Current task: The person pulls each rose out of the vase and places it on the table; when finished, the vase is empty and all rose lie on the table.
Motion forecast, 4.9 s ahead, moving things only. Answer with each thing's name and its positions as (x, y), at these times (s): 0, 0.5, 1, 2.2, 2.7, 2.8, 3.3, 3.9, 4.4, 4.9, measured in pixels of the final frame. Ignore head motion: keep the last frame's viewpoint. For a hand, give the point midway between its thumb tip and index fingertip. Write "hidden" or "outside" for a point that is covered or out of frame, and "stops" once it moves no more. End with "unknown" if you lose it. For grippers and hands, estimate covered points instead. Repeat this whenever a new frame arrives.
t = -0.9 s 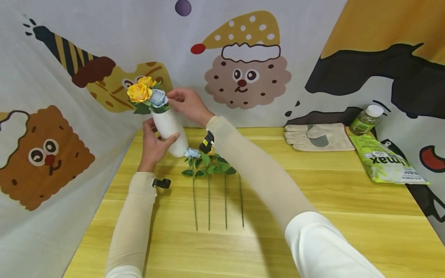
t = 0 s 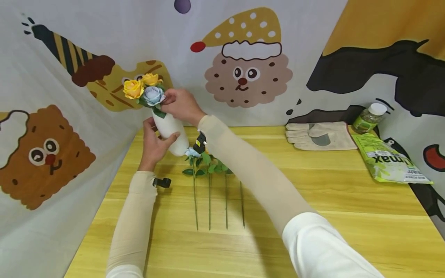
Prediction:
yellow rose: (151, 80) (150, 77) (147, 64) (139, 70) (138, 57) (137, 60) (127, 73) (130, 67) (135, 61) (143, 51)
light blue rose: (154, 96) (152, 92) (158, 78) (160, 73) (151, 69) (152, 71) (139, 82) (143, 76) (137, 76) (143, 88)
right hand: (160, 105) (158, 100) (161, 85) (162, 80) (156, 78) (156, 80) (153, 93) (158, 93) (158, 96) (159, 92)

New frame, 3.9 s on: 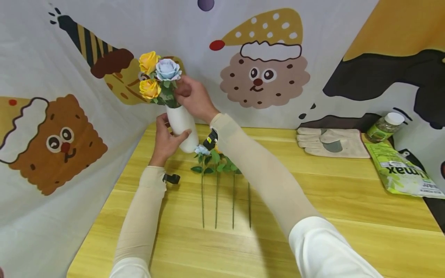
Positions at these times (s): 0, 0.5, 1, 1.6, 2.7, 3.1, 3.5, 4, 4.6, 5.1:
yellow rose: (149, 63) (154, 57) (162, 47) (178, 43) (206, 48) (220, 58) (254, 74) (284, 92) (274, 100) (269, 120)
light blue rose: (168, 70) (165, 70) (185, 85) stops
right hand: (174, 89) (174, 92) (176, 89) (184, 83) (189, 81) (195, 85) (215, 88) (241, 102) (258, 130) (266, 146)

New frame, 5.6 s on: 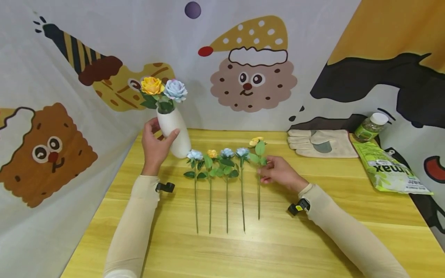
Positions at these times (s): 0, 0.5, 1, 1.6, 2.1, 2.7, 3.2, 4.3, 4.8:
light blue rose: (175, 91) (175, 91) (175, 91) (175, 91) (175, 91) (175, 91) (175, 91) (177, 85) (181, 78)
right hand: (259, 168) (259, 174) (263, 172) (261, 159) (247, 151) (212, 129) (182, 109) (174, 100) (176, 97)

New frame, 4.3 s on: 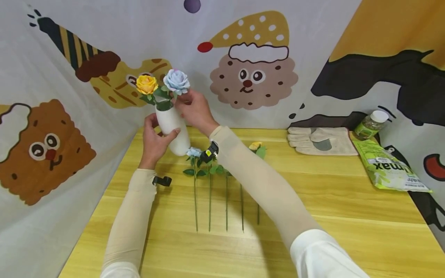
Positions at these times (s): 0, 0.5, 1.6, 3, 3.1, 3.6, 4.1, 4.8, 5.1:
light blue rose: (177, 82) (182, 74) (241, 100) (282, 133) (281, 133) (276, 144) (281, 150) (275, 156) (273, 155)
right hand: (173, 97) (175, 94) (214, 99) (259, 147) (261, 151) (273, 165) (281, 169) (277, 173) (276, 173)

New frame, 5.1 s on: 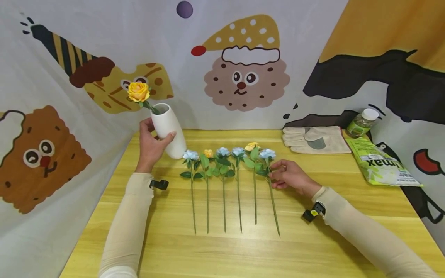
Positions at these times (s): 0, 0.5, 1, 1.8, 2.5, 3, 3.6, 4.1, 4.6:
yellow rose: (138, 93) (138, 93) (138, 93) (138, 93) (138, 93) (138, 93) (131, 94) (137, 89) (159, 82)
right hand: (272, 172) (274, 167) (267, 153) (232, 133) (189, 108) (155, 100) (144, 107) (147, 103) (160, 94)

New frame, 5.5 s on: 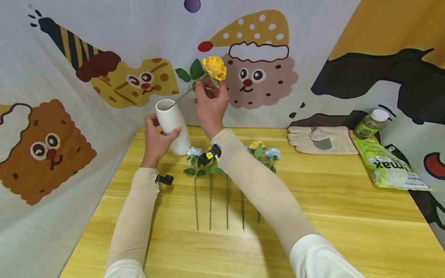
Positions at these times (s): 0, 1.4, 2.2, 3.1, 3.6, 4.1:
yellow rose: (214, 69) (267, 94) (278, 121) (296, 147) (292, 155) (290, 154)
right hand: (201, 77) (252, 103) (271, 137) (298, 161) (295, 167) (293, 167)

